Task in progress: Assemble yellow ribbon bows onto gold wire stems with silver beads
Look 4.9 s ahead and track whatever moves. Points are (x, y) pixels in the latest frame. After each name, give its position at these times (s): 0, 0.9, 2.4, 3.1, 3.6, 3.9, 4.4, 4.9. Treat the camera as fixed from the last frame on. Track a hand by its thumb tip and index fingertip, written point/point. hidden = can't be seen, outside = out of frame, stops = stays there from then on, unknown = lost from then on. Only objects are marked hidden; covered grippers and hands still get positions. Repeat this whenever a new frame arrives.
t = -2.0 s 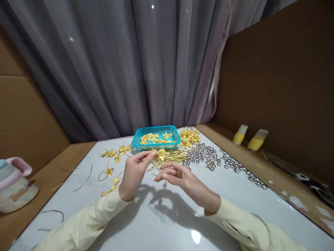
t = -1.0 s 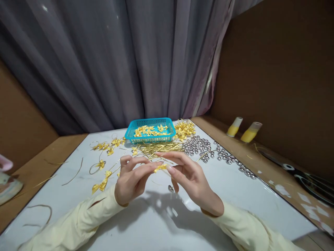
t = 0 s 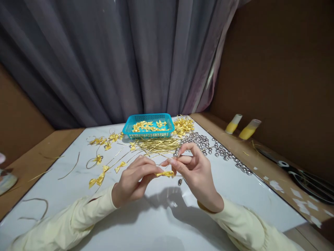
yellow ribbon bow with gold wire and silver bead: (165, 174) (165, 172) (161, 160) (160, 157) (163, 158) (165, 161) (165, 167) (161, 174)
left hand: (154, 172)/(165, 172) (155, 171)/(161, 171) (152, 162)/(158, 158) (151, 159)/(157, 156) (152, 163)/(161, 160) (152, 168)/(165, 167) (153, 171)/(162, 176) (158, 166)/(166, 182)
right hand: (170, 158)/(181, 155) (170, 153)/(180, 149) (161, 163)/(155, 165) (165, 164)/(161, 169) (168, 160)/(167, 163) (171, 160)/(169, 164) (166, 158)/(177, 171) (164, 161)/(166, 179)

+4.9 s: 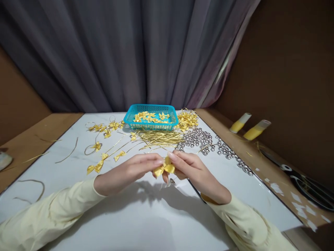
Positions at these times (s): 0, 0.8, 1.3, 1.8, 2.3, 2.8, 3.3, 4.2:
yellow ribbon bow with gold wire and silver bead: (164, 168) (166, 172) (167, 174) (164, 175) (162, 186) (159, 186) (165, 180) (166, 180)
left hand: (162, 159)/(170, 177) (165, 169)/(166, 193) (165, 173)/(165, 192) (163, 176)/(164, 193) (164, 183)/(161, 199) (162, 185)/(162, 196) (165, 185)/(162, 200) (165, 181)/(166, 198)
right hand: (169, 154)/(170, 174) (171, 162)/(176, 180) (169, 167)/(175, 181) (167, 174)/(175, 189) (163, 177)/(173, 192) (163, 179)/(170, 196) (170, 178)/(172, 191) (176, 176)/(174, 191)

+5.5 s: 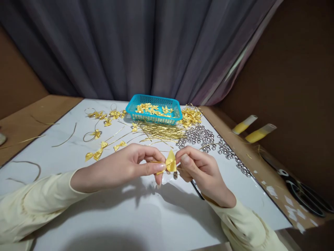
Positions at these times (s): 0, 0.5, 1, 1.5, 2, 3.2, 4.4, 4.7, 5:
yellow ribbon bow with gold wire and silver bead: (170, 165) (170, 168) (170, 169) (170, 170) (171, 168) (167, 173) (164, 170) (166, 172) (166, 167)
left hand: (170, 164)/(166, 176) (167, 170)/(171, 174) (170, 169)/(170, 177) (169, 169)/(170, 181) (172, 169)/(173, 179) (170, 171)/(173, 178) (167, 169)/(169, 163) (164, 172)/(169, 160) (165, 165)/(168, 161)
right hand: (182, 155)/(176, 166) (178, 163)/(179, 176) (178, 165)/(174, 176) (179, 167)/(174, 177) (181, 164)/(177, 174) (168, 166)/(175, 179) (166, 159)/(175, 176) (167, 158)/(176, 178) (167, 153)/(177, 171)

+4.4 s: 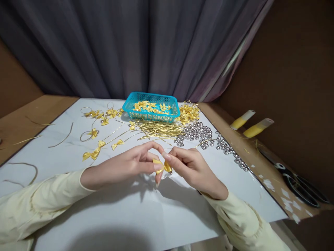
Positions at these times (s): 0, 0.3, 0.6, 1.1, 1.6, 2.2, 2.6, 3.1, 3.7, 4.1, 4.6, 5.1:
yellow ribbon bow with gold wire and silver bead: (163, 167) (164, 169) (165, 164) (163, 155) (165, 147) (166, 156) (165, 155) (163, 157) (160, 163) (160, 163) (158, 165) (157, 160)
left hand: (165, 166)/(167, 160) (162, 168)/(167, 157) (163, 162)/(167, 157) (166, 154)/(164, 164) (157, 153)/(166, 153) (161, 148)/(156, 149) (159, 157)/(152, 163) (159, 158)/(151, 170) (155, 164)/(148, 175) (153, 162)/(143, 174) (150, 165)/(137, 176) (154, 161)/(148, 164)
right hand: (164, 156)/(173, 172) (165, 155)/(175, 175) (166, 149)/(176, 167) (170, 139)/(174, 157) (167, 153)/(160, 159) (168, 154)/(164, 163) (170, 156)/(162, 158) (170, 158)/(161, 159) (176, 165)/(159, 160) (169, 166)/(157, 164) (162, 165)/(157, 171) (164, 162)/(160, 166)

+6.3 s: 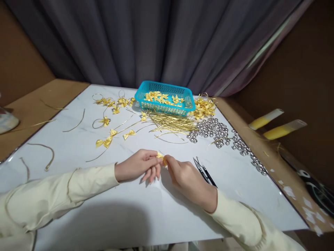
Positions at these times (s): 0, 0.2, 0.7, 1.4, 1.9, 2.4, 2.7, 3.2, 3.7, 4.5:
yellow ribbon bow with gold wire and silver bead: (162, 159) (162, 158) (161, 158) (161, 162) (162, 165) (168, 162) (164, 158) (162, 160) (163, 171) (166, 175)
left hand: (166, 158)/(161, 170) (164, 157)/(163, 167) (164, 157)/(160, 168) (162, 158)/(159, 169) (157, 156)/(165, 147) (164, 161)/(164, 165) (163, 154)/(161, 157) (163, 159)/(164, 154) (165, 172)/(163, 168) (170, 176)/(167, 179)
right hand: (173, 168)/(164, 164) (172, 166)/(164, 164) (171, 166)/(164, 161) (174, 169)/(165, 170) (165, 164)/(164, 172) (167, 154)/(166, 161) (173, 166)/(170, 158) (169, 165)/(167, 167) (168, 162)/(170, 172) (168, 163)/(168, 173)

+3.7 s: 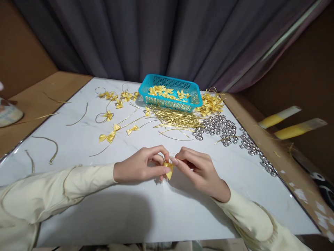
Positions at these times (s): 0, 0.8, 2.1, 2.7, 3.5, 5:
yellow ribbon bow with gold wire and silver bead: (169, 169) (171, 173) (171, 173) (169, 172) (173, 174) (172, 167)
left hand: (171, 170)/(168, 165) (175, 175)/(172, 177) (171, 171)/(168, 176) (168, 168)/(165, 173) (175, 171)/(172, 176) (174, 172)/(167, 177)
right hand: (174, 160)/(175, 170) (174, 161)/(174, 171) (172, 167)/(175, 169) (178, 165)/(182, 170) (175, 167)/(176, 176) (177, 177)/(171, 183)

